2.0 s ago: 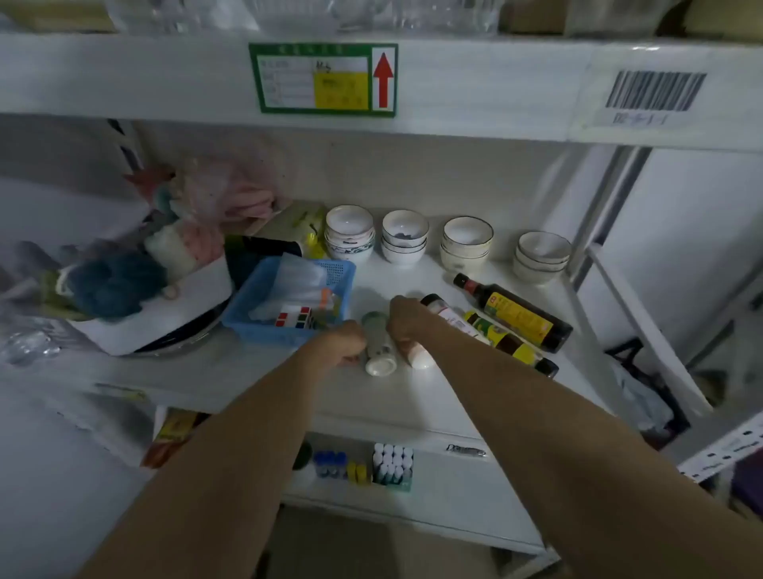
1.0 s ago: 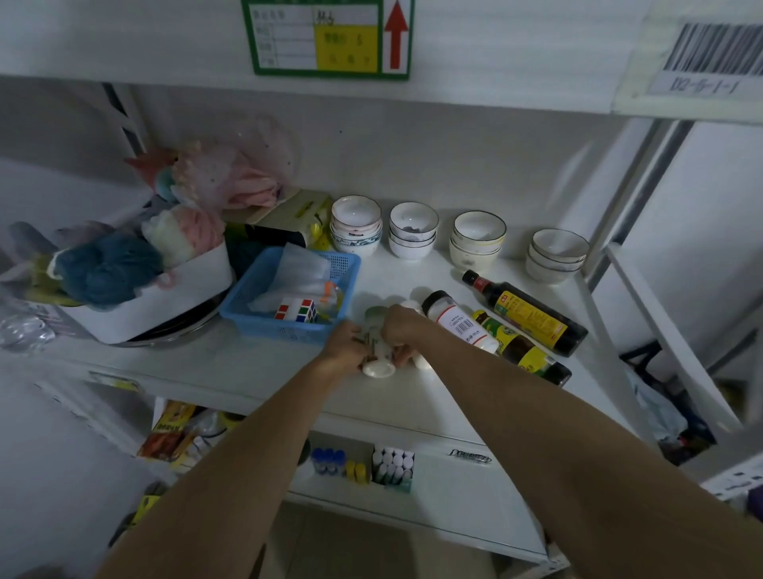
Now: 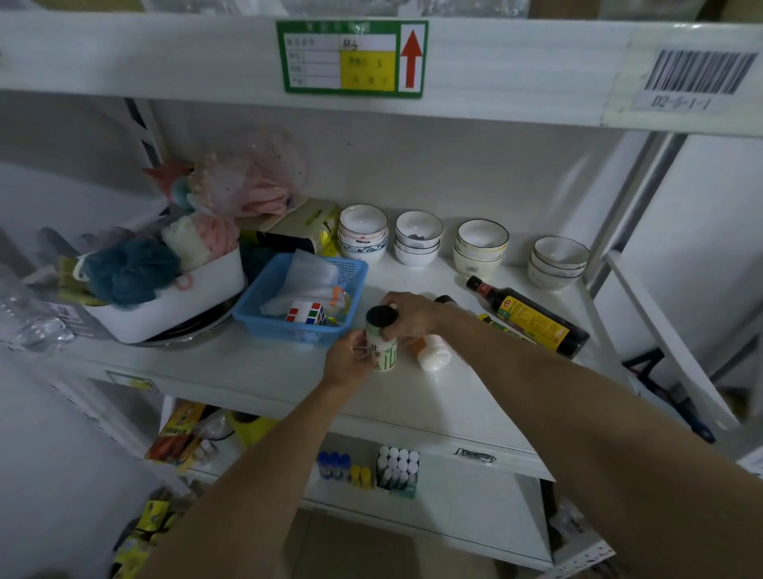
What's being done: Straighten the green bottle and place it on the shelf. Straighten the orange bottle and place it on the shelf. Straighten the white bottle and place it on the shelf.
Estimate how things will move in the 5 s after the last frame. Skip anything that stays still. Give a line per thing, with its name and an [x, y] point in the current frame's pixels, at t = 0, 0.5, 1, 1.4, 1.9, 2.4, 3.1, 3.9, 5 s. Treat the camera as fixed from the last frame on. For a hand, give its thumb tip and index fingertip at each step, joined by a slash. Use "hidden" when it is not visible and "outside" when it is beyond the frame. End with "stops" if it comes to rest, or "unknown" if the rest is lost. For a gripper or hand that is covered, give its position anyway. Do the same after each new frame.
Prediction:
orange bottle with white cap: [428, 347] [428, 347] [428, 347] [428, 347] [439, 354] [434, 354] [442, 363] [425, 344] [423, 335]
white jar with red label and black lid: [448, 304] [448, 304] [448, 304] [448, 304] [448, 304] [448, 304] [448, 304] [448, 304] [486, 355]
left hand: [380, 357]/[374, 342] [381, 354]/[372, 346] [400, 371]/[406, 373] [421, 350]/[420, 357] [423, 370]/[431, 369] [448, 366]/[419, 348] [432, 377]/[409, 360] [421, 373]/[411, 372] [474, 372]/[474, 363]
right hand: [383, 338]/[380, 313] [370, 330]/[375, 306] [446, 310]/[450, 306] [432, 336]/[440, 324] [433, 360]/[445, 357] [436, 372]/[432, 344] [423, 347]/[435, 326] [407, 312]/[434, 312] [464, 350]/[482, 344]

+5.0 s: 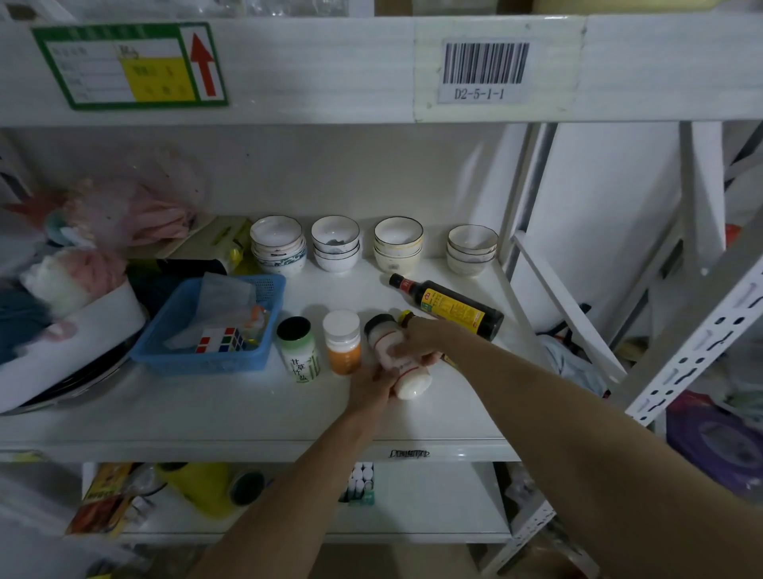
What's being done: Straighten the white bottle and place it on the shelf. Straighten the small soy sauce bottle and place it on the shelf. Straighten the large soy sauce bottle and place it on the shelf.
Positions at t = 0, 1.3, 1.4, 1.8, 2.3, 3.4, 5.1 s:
white jar with red label and black lid: [395, 355] [395, 342] [390, 338] [383, 332] stops
small sauce bottle with yellow cap: [420, 327] [420, 327] [420, 327] [420, 327] [453, 340] [452, 316] [426, 313]
left hand: [397, 371]/[398, 362] [394, 388]/[391, 365] [392, 386]/[389, 363] [389, 384]/[391, 374] [433, 362]/[438, 359] [441, 350]/[434, 314] [458, 362]/[449, 345]
right hand: [386, 351]/[405, 341] [379, 329]/[391, 303] [380, 328]/[382, 301] [375, 288]/[391, 275] [431, 327]/[448, 326] [431, 307]/[436, 306] [451, 313]/[464, 299]

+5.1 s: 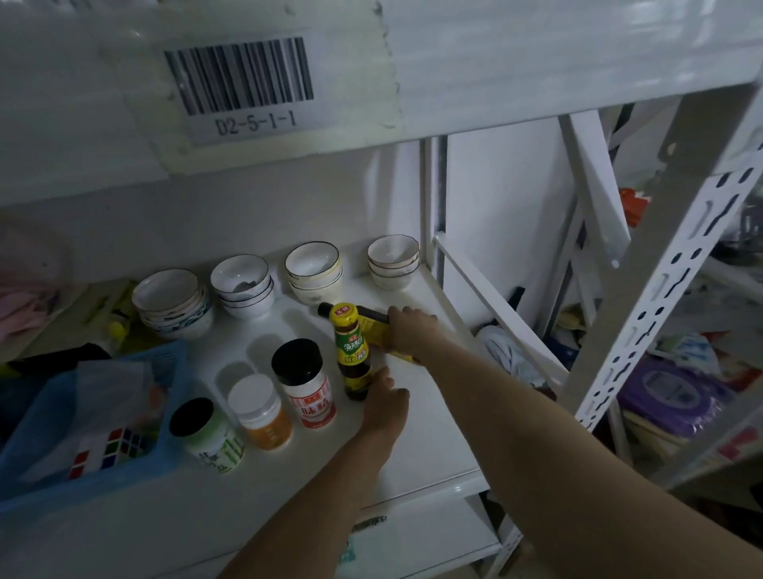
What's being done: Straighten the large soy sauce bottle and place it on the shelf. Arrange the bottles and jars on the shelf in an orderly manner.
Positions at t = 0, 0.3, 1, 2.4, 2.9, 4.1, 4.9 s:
green jar with black lid: [207, 437] [207, 437] [207, 437] [207, 437] [207, 437] [217, 424] [236, 395]
orange bottle with white cap: [261, 413] [261, 413] [261, 413] [261, 413] [261, 413] [260, 412] [274, 385]
white jar with red label and black lid: [306, 384] [306, 384] [306, 384] [306, 384] [306, 384] [307, 381] [315, 369]
large dark soy sauce bottle: [384, 333] [407, 344] [403, 331] [411, 330] [395, 332] stops
left hand: [401, 395]/[389, 375] [410, 377]/[405, 378] [443, 375]/[410, 362] [413, 403]/[384, 366] [410, 403]/[381, 365] [276, 445]/[208, 436] [292, 413]/[222, 407]
right hand: [384, 339]/[395, 319] [396, 346]/[420, 336] [394, 351]/[407, 332] [394, 302]/[411, 283] [377, 311]/[390, 292] [302, 419]/[331, 401] [308, 405]/[349, 396]

